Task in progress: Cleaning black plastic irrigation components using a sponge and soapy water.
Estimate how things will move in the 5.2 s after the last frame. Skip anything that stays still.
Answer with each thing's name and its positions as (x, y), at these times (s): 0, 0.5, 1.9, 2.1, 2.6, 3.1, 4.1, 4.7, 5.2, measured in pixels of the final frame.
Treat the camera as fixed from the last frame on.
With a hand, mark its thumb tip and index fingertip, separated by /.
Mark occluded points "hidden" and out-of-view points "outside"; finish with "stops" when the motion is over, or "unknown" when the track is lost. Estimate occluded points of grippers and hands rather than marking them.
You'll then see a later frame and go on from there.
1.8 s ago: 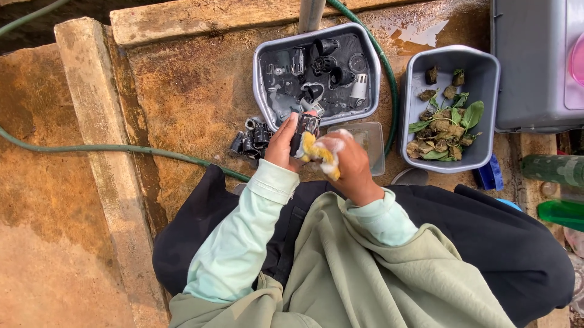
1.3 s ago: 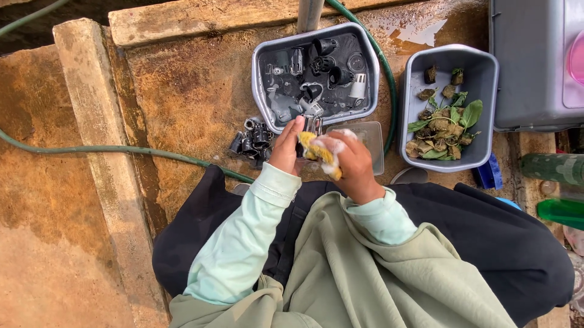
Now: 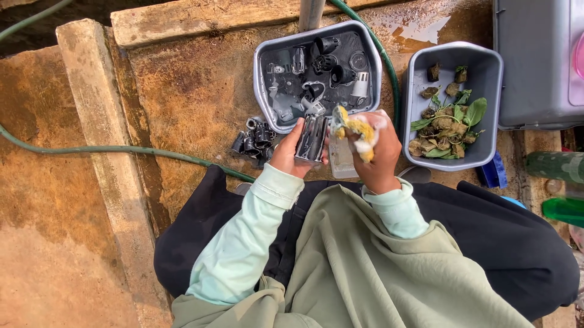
yellow soapy sponge: (354, 129) (351, 135) (390, 139) (390, 136) (384, 114) (304, 151) (317, 153) (323, 159) (332, 154)
black plastic net pot: (312, 138) (326, 152) hidden hidden hidden hidden hidden hidden hidden
black plastic net pot: hidden hidden hidden hidden (307, 90) (281, 120) (295, 132) (303, 131) (294, 126)
left hand: (297, 120)/(322, 128) (330, 142)/(333, 137) (320, 100)/(314, 84) (313, 106)/(307, 90) (297, 78)/(293, 78) (284, 121)/(266, 108) (297, 126)/(288, 111) (306, 127)/(301, 114) (292, 117)/(293, 111)
right hand: (348, 127)/(357, 118) (350, 138)/(350, 121) (383, 139)/(389, 131) (384, 137)/(391, 128) (381, 117)/(388, 104) (304, 150)/(298, 138) (306, 153)/(301, 140) (322, 146)/(316, 148) (338, 159)/(330, 144)

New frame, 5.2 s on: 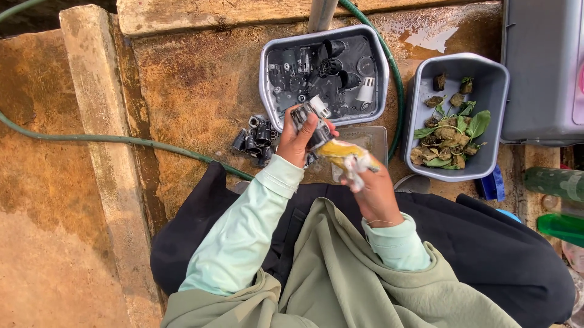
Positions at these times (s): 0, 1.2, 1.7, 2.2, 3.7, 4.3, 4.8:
yellow soapy sponge: (347, 156) (325, 138) (335, 152) (332, 138) (324, 159) (344, 127) (365, 131)
black plastic net pot: (311, 126) (313, 146) (314, 131) (318, 149) (320, 131) (324, 143) (319, 135)
left hand: (311, 117)/(311, 110) (305, 115)/(317, 119) (306, 116)/(311, 122) (310, 120)/(320, 125) (308, 114)/(326, 119) (310, 121)/(326, 129) (311, 122)/(318, 125)
right hand: (353, 161)/(345, 145) (329, 147)/(325, 126) (334, 158)/(333, 140) (334, 144)/(336, 128) (327, 165)/(325, 150) (345, 131)/(347, 114) (355, 133)/(365, 120)

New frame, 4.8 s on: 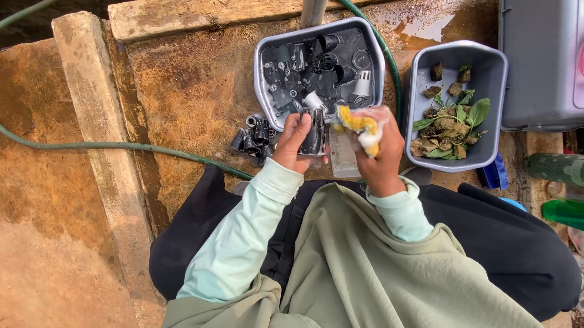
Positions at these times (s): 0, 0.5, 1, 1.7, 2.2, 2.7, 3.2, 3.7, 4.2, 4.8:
yellow soapy sponge: (359, 126) (350, 134) (344, 113) (373, 149) (374, 147) (371, 137) (319, 133) (328, 136) (338, 118) (328, 147)
black plastic net pot: (311, 132) (312, 142) (276, 114) (231, 125) (229, 120) stops
white plastic net pot: (313, 101) (313, 101) (313, 101) (313, 101) (313, 100) (311, 85) (312, 115) (315, 124) (320, 136) (314, 130)
left hand: (304, 119)/(312, 121) (330, 149)/(323, 123) (289, 119)/(276, 101) (235, 129)/(223, 124) (306, 109)/(299, 97) (294, 89)/(284, 88) (281, 117)/(291, 108) (295, 121)/(312, 100) (304, 121)/(320, 120) (291, 116)/(309, 107)
right hand: (349, 128)/(358, 115) (344, 140)/(344, 124) (348, 121)/(344, 103) (369, 156)/(372, 142) (369, 153)/(373, 139) (366, 142)/(372, 129) (321, 141)/(315, 121) (328, 136)/(327, 121) (336, 121)/(342, 103) (328, 151)/(327, 136)

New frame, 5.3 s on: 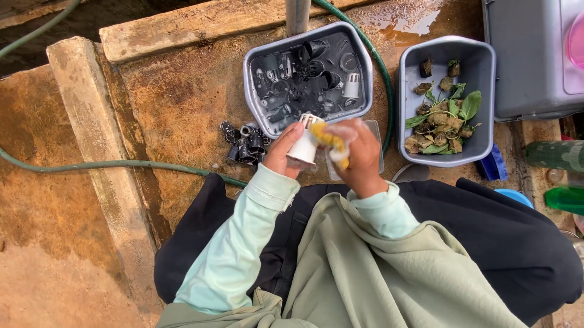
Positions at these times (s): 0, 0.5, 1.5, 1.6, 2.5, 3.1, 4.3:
yellow soapy sponge: (330, 141) (352, 123) (337, 163) (366, 123) (343, 125) (312, 163) (309, 160)
white plastic net pot: (306, 139) (308, 139) (314, 144) (323, 150) (311, 148) (293, 133) (288, 140)
left hand: (295, 128)/(308, 123) (289, 123)/(309, 116) (296, 125)/(324, 120) (307, 131)/(332, 124) (317, 142)/(318, 125) (284, 125)/(282, 124) (288, 126)/(281, 119)
right hand: (327, 142)/(330, 129) (343, 124)/(350, 110) (332, 161)/(334, 150) (360, 124)/(367, 113) (342, 127)/(341, 112) (309, 154)/(309, 145) (310, 162)/(301, 147)

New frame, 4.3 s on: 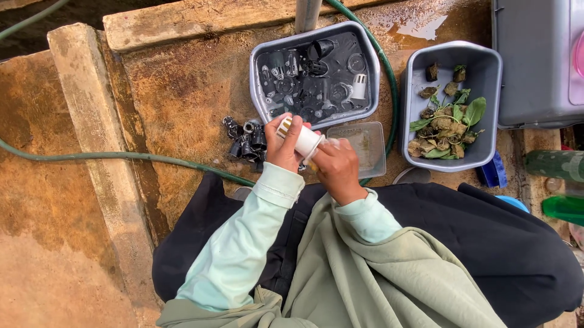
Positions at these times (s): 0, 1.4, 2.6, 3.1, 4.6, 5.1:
yellow soapy sponge: (315, 159) (331, 158) (382, 140) (385, 132) (305, 155) (320, 144)
black plastic net pot: hidden hidden hidden (305, 109) (294, 126) (295, 121)
left hand: (295, 122)/(288, 115) (309, 133)/(302, 125) (299, 124)/(299, 108) (300, 107)/(292, 106) (287, 111)/(285, 101) (287, 114)/(289, 97)
right hand: (316, 160)/(308, 144) (325, 153)/(317, 144) (387, 144)/(383, 137) (388, 138)/(385, 130) (303, 147)/(301, 142) (311, 142)/(307, 133)

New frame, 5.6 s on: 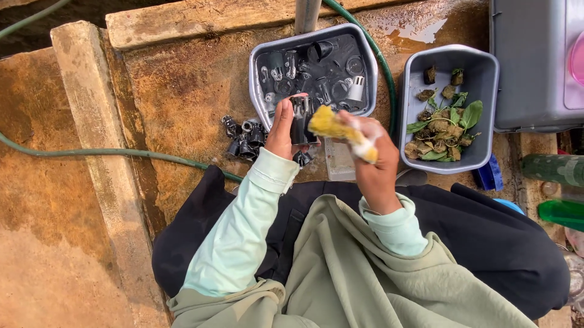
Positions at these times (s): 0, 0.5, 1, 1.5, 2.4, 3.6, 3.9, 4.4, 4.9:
yellow soapy sponge: (342, 130) (315, 151) (337, 125) (334, 140) (318, 164) (357, 130) (346, 119) (378, 128) (376, 141)
black plastic net pot: (302, 120) (306, 126) (311, 138) (313, 139) (310, 130) (316, 134) (314, 136) (222, 128) (225, 148)
left hand: (283, 102)/(304, 96) (287, 112)/(298, 104) (302, 113)/(315, 121) (298, 111)/(321, 117) (292, 110)/(309, 116) (338, 149)/(320, 124) (328, 146)/(314, 119) (228, 130)/(206, 131) (224, 149)/(209, 151)
right hand: (346, 137)/(344, 121) (317, 160)/(315, 141) (340, 133)/(339, 115) (333, 145)/(334, 130) (316, 169)/(315, 154) (349, 132)/(354, 118) (352, 123)/(344, 107) (377, 130)/(382, 121) (374, 144)/(378, 133)

